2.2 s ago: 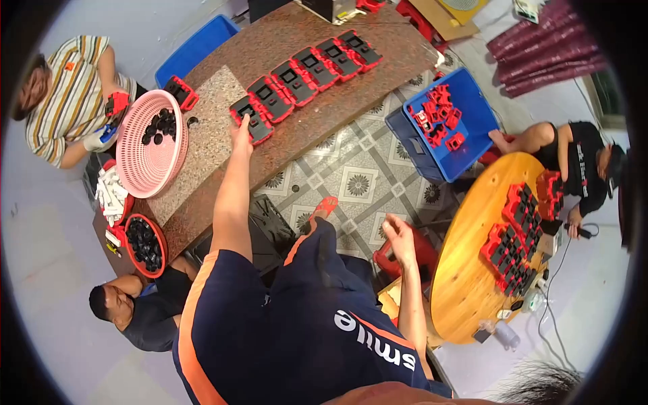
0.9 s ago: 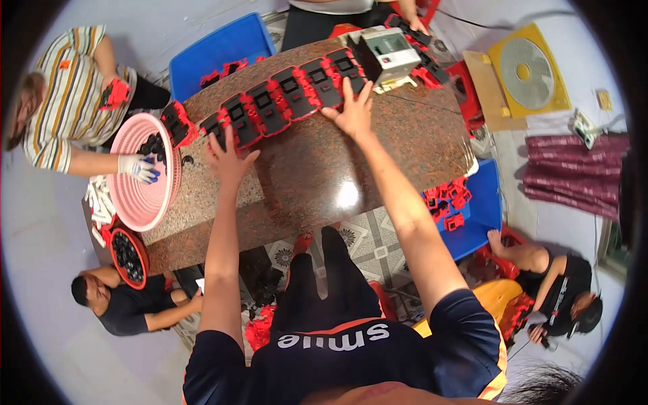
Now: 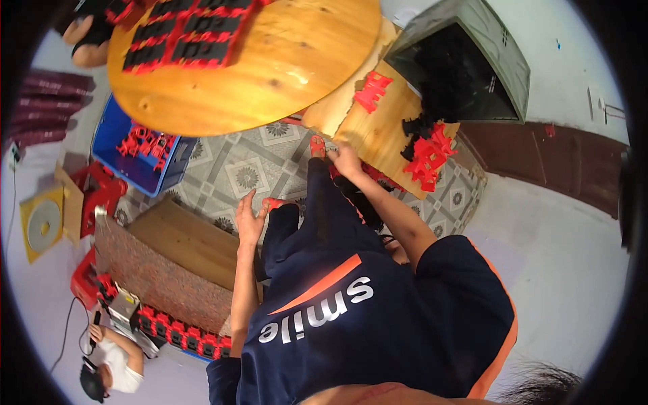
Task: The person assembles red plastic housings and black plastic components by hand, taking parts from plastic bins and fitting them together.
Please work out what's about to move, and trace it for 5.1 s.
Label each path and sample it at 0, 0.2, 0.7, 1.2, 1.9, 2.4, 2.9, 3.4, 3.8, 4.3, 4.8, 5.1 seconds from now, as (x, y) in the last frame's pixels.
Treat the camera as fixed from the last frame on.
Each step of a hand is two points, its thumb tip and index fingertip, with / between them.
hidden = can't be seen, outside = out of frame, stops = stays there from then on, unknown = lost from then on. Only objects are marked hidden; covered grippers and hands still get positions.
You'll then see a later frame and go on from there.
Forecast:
red plastic housing: (372, 91) (361, 88) (377, 92) (375, 103) (386, 86) (394, 67) (388, 63) (399, 61) (376, 71) (207, 102) (147, 101) (151, 83)
black plastic insert: hidden hidden hidden hidden (410, 83) (416, 87) (413, 66) (405, 66) (377, 72) (207, 103) (143, 99) (147, 81)
left hand: (266, 206)/(252, 189) (301, 167)/(288, 148) (367, 110)/(352, 97) (365, 120)/(348, 108) (382, 94)/(360, 82) (394, 83)/(377, 72) (390, 70)/(363, 52) (398, 67)/(381, 50) (386, 69)/(346, 50) (198, 105)/(187, 106) (135, 92)/(145, 88) (236, 67)/(207, 61)
right hand: (330, 152)/(333, 140) (350, 109)/(361, 104) (406, 97)/(406, 93) (447, 74)/(454, 72) (414, 93)/(424, 82) (414, 98)/(419, 82) (418, 87)/(422, 69) (412, 87)/(415, 69) (392, 54)/(384, 40) (266, 109)/(257, 88) (339, 139)/(337, 136) (418, 134)/(423, 133)

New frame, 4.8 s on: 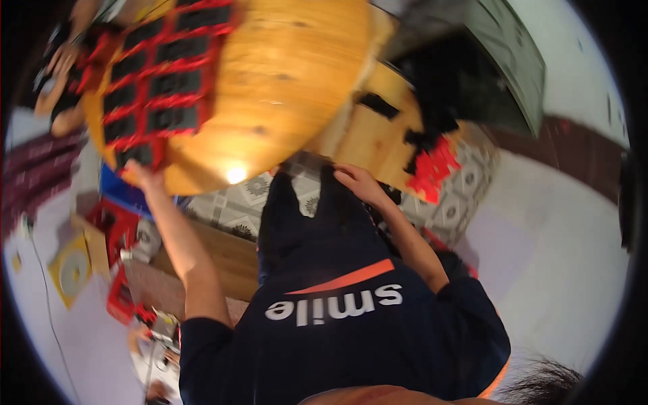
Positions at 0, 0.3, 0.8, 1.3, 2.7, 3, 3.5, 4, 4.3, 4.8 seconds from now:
red plastic housing: hidden (439, 167) (428, 171) (426, 156) (406, 144) (413, 146) (435, 162) (386, 169) (265, 255) (194, 298)
black plastic insert: (379, 105) (379, 105) (379, 105) (379, 105) (421, 136) (424, 140) (425, 155) (379, 162) (266, 245) (193, 299)
left hand: (126, 156)/(135, 143) (215, 145)/(183, 144) (396, 149)/(386, 141) (406, 146)/(399, 123) (384, 126)/(354, 98) (389, 125)/(358, 96) (396, 134)/(367, 102) (333, 132)/(321, 114) (305, 207)/(236, 201) (187, 291)/(190, 290)
right hand: (338, 174)/(336, 166) (423, 144)/(428, 142) (421, 161)/(432, 160) (426, 157)/(429, 153) (416, 155)/(421, 142) (414, 157)/(419, 145) (423, 132)/(430, 115) (374, 129)/(359, 97) (303, 196)/(283, 171) (291, 223)/(288, 209)

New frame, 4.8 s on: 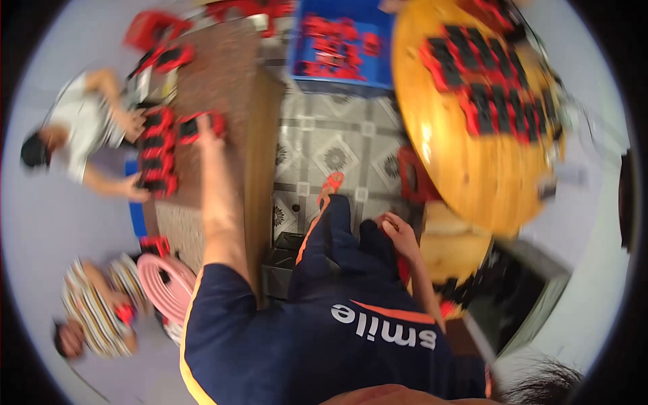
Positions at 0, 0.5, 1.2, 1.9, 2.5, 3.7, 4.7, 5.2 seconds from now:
red plastic housing: (201, 128) (179, 125) stops
black plastic insert: (199, 127) (177, 124) stops
red plastic housing: hidden (422, 303) (450, 282) (493, 282) (518, 294) (535, 305) (516, 288) (199, 192)
black plastic insert: hidden (434, 277) (434, 277) (482, 291) (511, 291) (526, 295) (501, 263) (198, 191)
left hand: (203, 115)/(201, 119) (262, 121)/(235, 123) (434, 283)/(445, 258) (476, 263)/(475, 242) (495, 273)/(497, 241) (499, 266)/(499, 228) (466, 213)/(459, 192) (192, 187)/(192, 187)
right hand: (385, 219)/(387, 209) (414, 286)/(417, 292) (422, 282)/(423, 280) (463, 292)/(471, 291) (481, 285)/(492, 283) (487, 277)/(500, 274) (459, 229)/(457, 209) (380, 217)/(378, 209)

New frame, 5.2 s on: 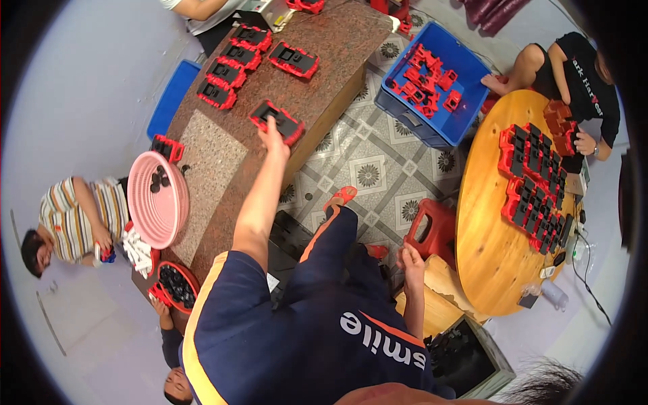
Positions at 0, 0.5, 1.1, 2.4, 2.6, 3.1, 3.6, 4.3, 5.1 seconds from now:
red plastic housing: (276, 124) (275, 82) hidden hidden hidden (276, 79) stops
black plastic insert: (276, 122) (268, 76) hidden hidden hidden (276, 77) stops
red plastic housing: (391, 358) (391, 358) (387, 357) (435, 330) (449, 340) (456, 341) (469, 351) (462, 362) (443, 241)
black plastic insert: (409, 339) (409, 339) (409, 339) (437, 324) (458, 336) (465, 344) (467, 352) (458, 355) (442, 235)
left hand: (266, 117)/(263, 117) (261, 85)/(259, 93) (418, 303)/(418, 293) (441, 319)/(443, 308) (453, 331)/(460, 319) (456, 334)/(472, 316) (467, 345)/(486, 318) (468, 348)/(481, 324) (432, 267)/(428, 208)
right hand: (405, 248)/(404, 242) (390, 286)/(388, 282) (395, 341)/(398, 350) (427, 335)/(428, 333) (450, 354)/(455, 355) (463, 351)/(467, 350) (457, 354)/(458, 360) (474, 354)/(476, 352) (442, 243)/(452, 225)

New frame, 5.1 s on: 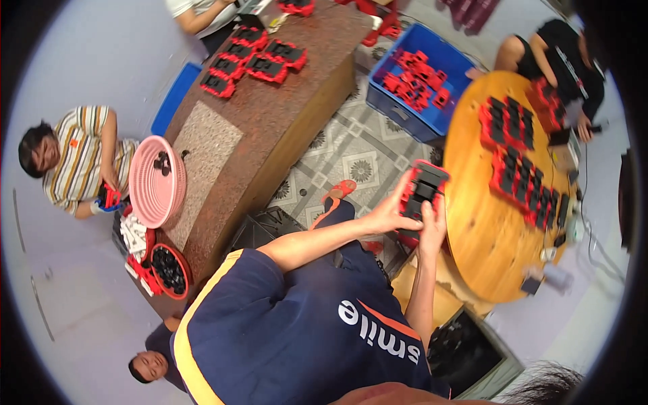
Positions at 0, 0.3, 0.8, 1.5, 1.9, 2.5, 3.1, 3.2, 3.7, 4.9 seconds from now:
red plastic housing: (423, 192) (278, 106) (239, 81) hidden hidden hidden hidden hidden hidden hidden
black plastic insert: (424, 192) (279, 104) (236, 78) hidden hidden hidden hidden hidden hidden hidden
left hand: (417, 225)/(408, 168) (290, 105)/(272, 104) (250, 85)/(264, 95) (422, 304)/(430, 293) (415, 283)/(423, 273) (402, 277)/(409, 271) (335, 370)/(342, 359) (350, 367)/(355, 352) (351, 334)/(350, 322) (336, 331)/(333, 317)
right hand: (426, 202)/(436, 187) (376, 186)/(379, 179) (391, 273)/(390, 272) (433, 333)/(431, 343) (399, 307)/(402, 314) (321, 338)/(322, 342) (327, 366)/(328, 369) (343, 365)/(345, 368) (419, 350)/(422, 355) (394, 367)/(401, 371)

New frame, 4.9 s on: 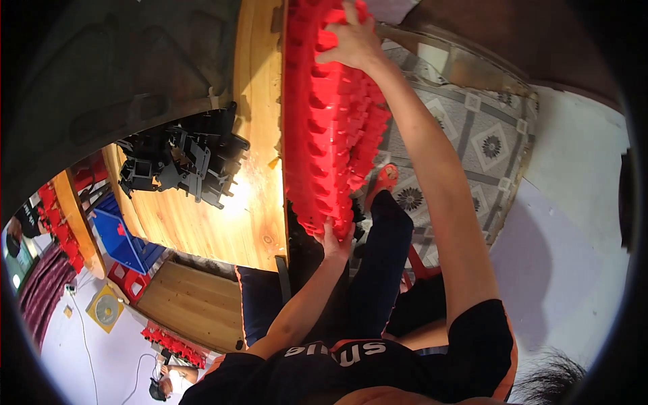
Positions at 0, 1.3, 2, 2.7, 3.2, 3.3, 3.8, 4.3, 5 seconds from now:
stack of red housings: (324, 122) (200, 215) (208, 171) (169, 190) stops
red plastic housing: hidden (235, 293) (269, 225) (151, 255) (108, 285) (102, 283) (90, 246) (62, 255) (53, 276)
black plastic insert: hidden hidden hidden hidden hidden hidden (173, 125) (47, 283) (53, 277)
left hand: (330, 217)/(319, 221) (140, 235)/(120, 212) (186, 259)/(174, 245) (144, 265)/(144, 226) (84, 280)/(104, 242) (80, 275)/(97, 242) (78, 244)/(86, 221) (51, 258)/(56, 226) (49, 274)/(50, 231)
right hand: (330, 55)/(337, 22) (234, 268)/(292, 296) (255, 241)/(281, 241) (162, 268)/(166, 261) (203, 114)/(222, 114) (209, 113)/(225, 111) (166, 113)/(180, 99) (61, 300)/(51, 294) (54, 293)/(41, 285)

